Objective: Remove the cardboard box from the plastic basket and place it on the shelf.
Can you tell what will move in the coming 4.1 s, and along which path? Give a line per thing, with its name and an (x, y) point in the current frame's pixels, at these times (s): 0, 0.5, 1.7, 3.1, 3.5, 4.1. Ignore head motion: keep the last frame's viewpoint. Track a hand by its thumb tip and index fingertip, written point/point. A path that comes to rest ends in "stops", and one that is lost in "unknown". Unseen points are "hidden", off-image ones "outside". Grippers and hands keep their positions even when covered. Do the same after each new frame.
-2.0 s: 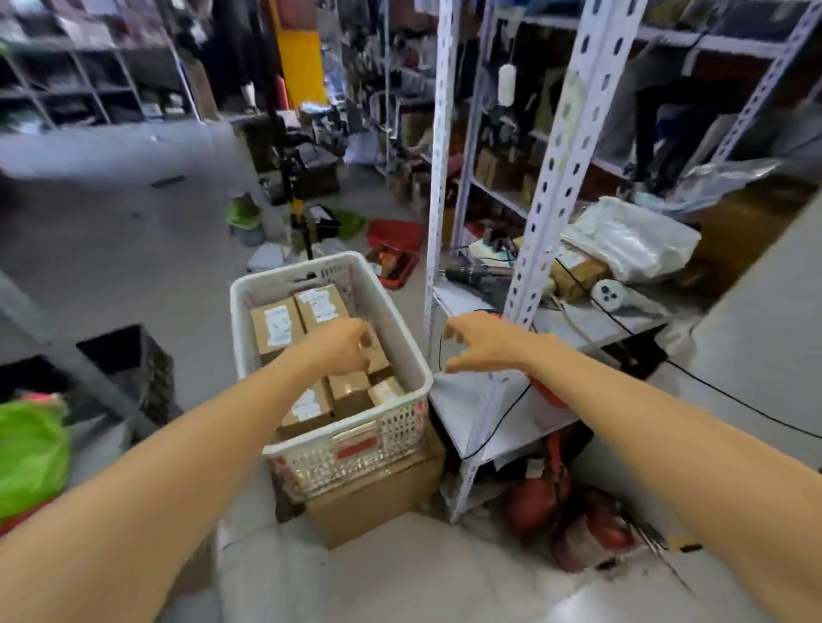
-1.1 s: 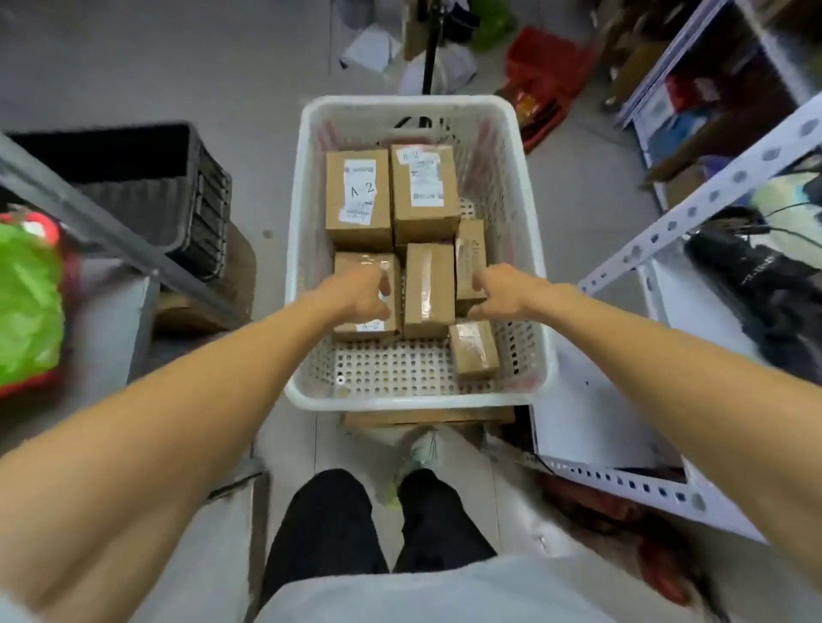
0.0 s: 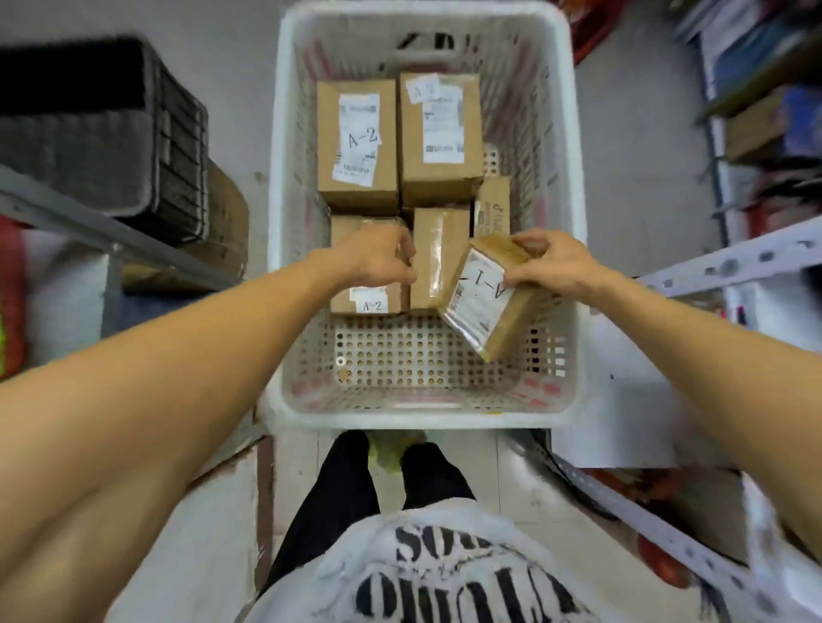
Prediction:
small cardboard box labeled A-1: (491, 297) (542, 110) hidden hidden hidden hidden
left hand: (417, 276)/(414, 253) (373, 127)/(373, 81) outside unknown
right hand: (500, 280)/(511, 241) (599, 122)/(633, 95) outside unknown

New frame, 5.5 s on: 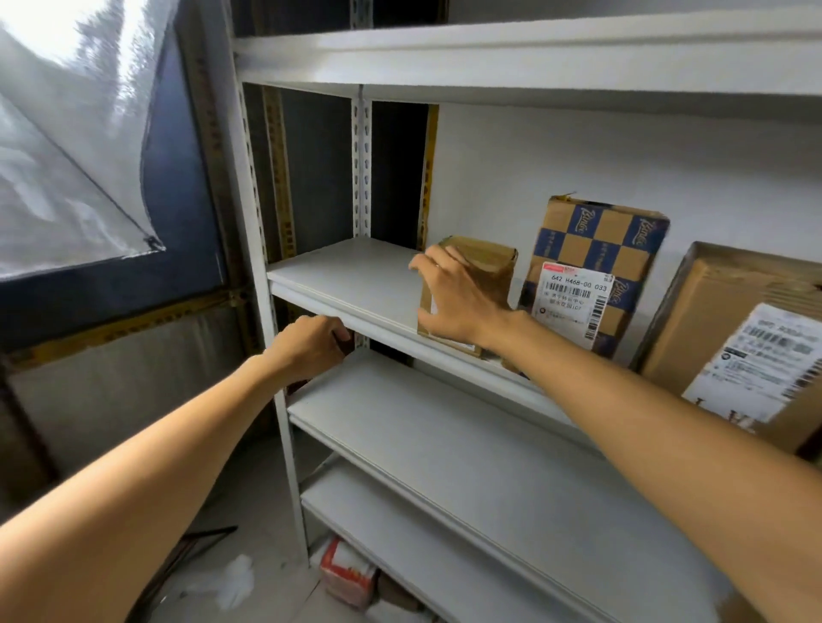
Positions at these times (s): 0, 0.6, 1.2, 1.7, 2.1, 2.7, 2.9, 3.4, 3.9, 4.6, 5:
small cardboard box labeled A-1: (470, 290) (475, 306) stops
left hand: (335, 349)/(348, 336) outside/(56, 583) unknown
right hand: (421, 305)/(414, 267) (208, 563)/(191, 493) unknown

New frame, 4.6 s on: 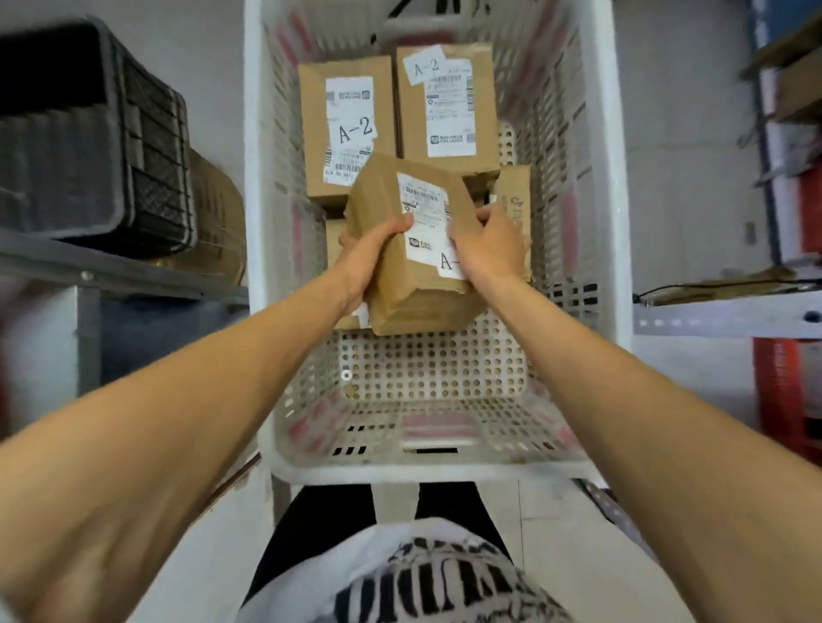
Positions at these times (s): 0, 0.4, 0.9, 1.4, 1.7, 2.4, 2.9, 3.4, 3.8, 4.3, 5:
medium taped cardboard box labeled A-1: (415, 244) (460, 182) (544, 152) hidden hidden hidden hidden hidden hidden outside hidden
left hand: (415, 217)/(383, 230) (443, 177)/(370, 116) (491, 290)/outside unknown
right hand: (445, 215)/(468, 217) (475, 217)/(492, 172) (542, 336)/(740, 32) unknown

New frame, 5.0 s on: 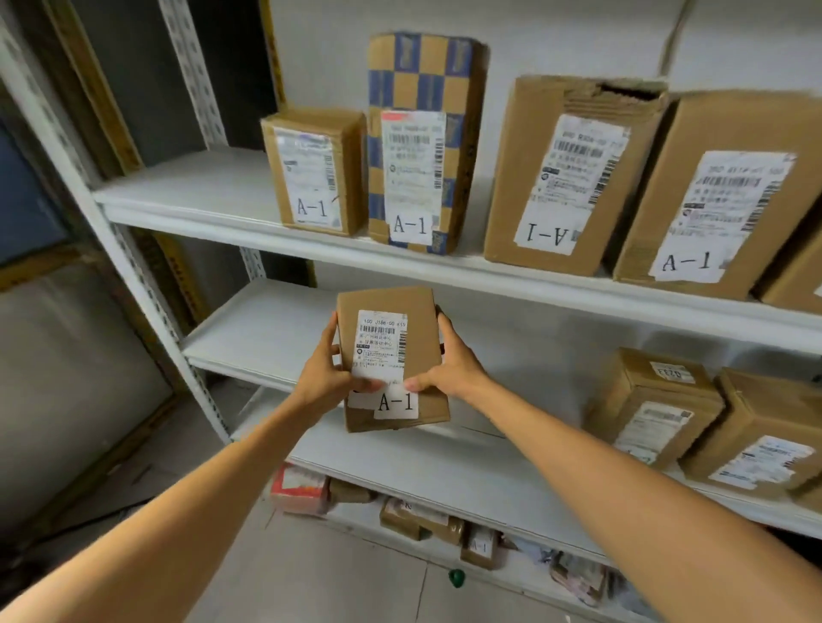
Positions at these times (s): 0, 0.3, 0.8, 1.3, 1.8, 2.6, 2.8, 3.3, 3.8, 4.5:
medium taped cardboard box labeled A-1: (392, 357) (241, 317) (139, 180) (173, 132) (198, 127) (229, 132) (229, 132) hidden hidden hidden
left hand: (381, 386)/(345, 312) (232, 345)/(183, 267) (125, 208)/(59, 124) (157, 158)/(115, 86) (189, 161)/(165, 111) (81, 345)/(70, 322) (20, 502)/outside unknown
right hand: (401, 388)/(431, 312) (255, 352)/(293, 267) (167, 223)/(210, 134) (190, 183)/(235, 94) (201, 196)/(240, 106) (113, 334)/(87, 297) (50, 483)/outside unknown

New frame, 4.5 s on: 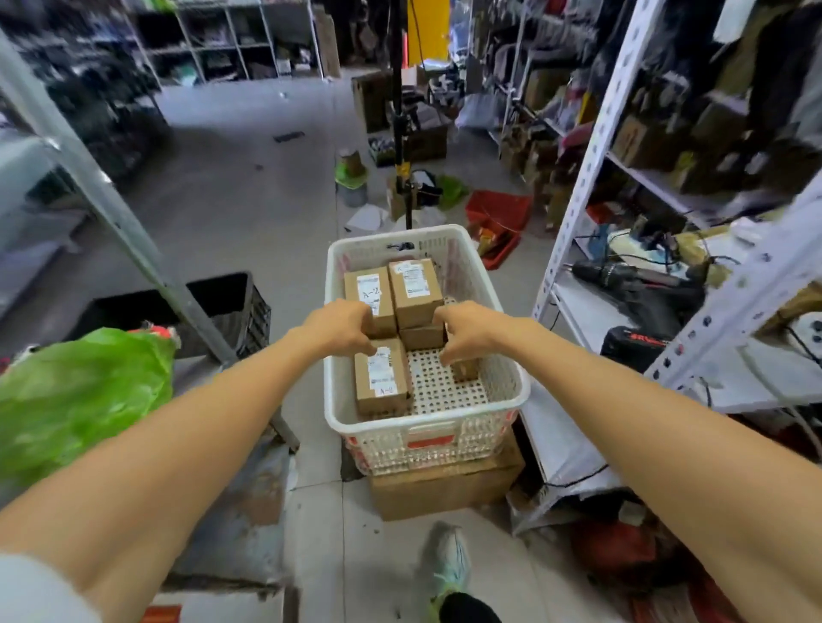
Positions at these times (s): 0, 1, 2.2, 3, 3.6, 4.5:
cardboard box labeled A-2: (381, 376) (381, 376) (418, 378) (400, 257) (454, 271) outside
left hand: (381, 352)/(372, 332) (378, 361)/(373, 354) (419, 390)/(386, 371) (388, 285)/(361, 233) (431, 315)/(410, 217) outside
right hand: (440, 361)/(440, 331) (408, 358)/(409, 347) (423, 389)/(427, 374) (392, 280)/(429, 238) (436, 322)/(527, 232) unknown

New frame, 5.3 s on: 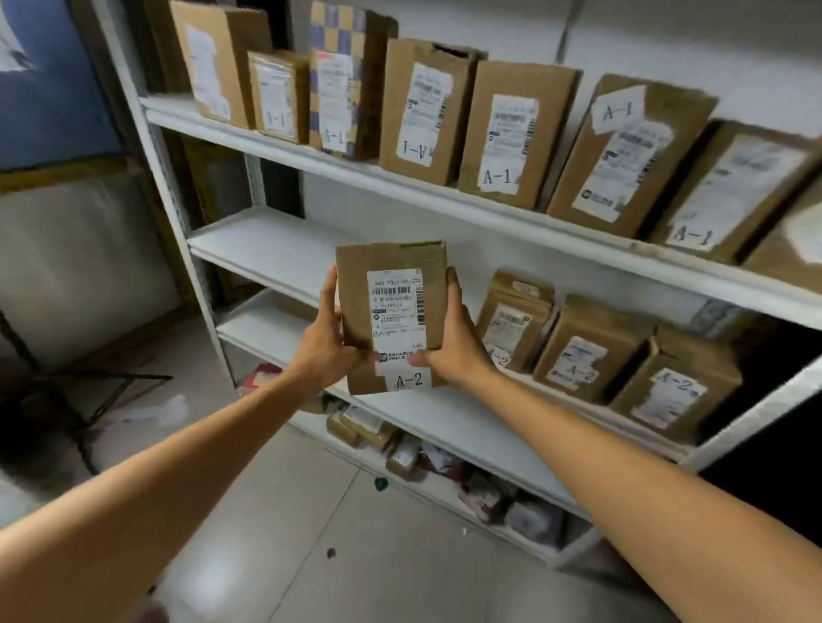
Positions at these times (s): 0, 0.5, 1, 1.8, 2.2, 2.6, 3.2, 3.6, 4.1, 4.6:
cardboard box labeled A-2: (393, 316) (411, 310) (421, 277) (441, 278) (441, 277) (442, 276) (442, 276) hidden hidden hidden
left hand: (368, 357)/(332, 265) (381, 341)/(369, 263) (403, 292)/(394, 251) (422, 298)/(417, 271) (419, 303)/(417, 276) (405, 292)/(398, 263) (252, 346)/(239, 324) outside unknown
right hand: (402, 362)/(454, 268) (419, 354)/(474, 287) (419, 319)/(459, 274) (442, 311)/(489, 295) (443, 310)/(485, 297) (455, 295)/(487, 266) (292, 348)/(283, 325) (75, 480)/(29, 447) outside unknown

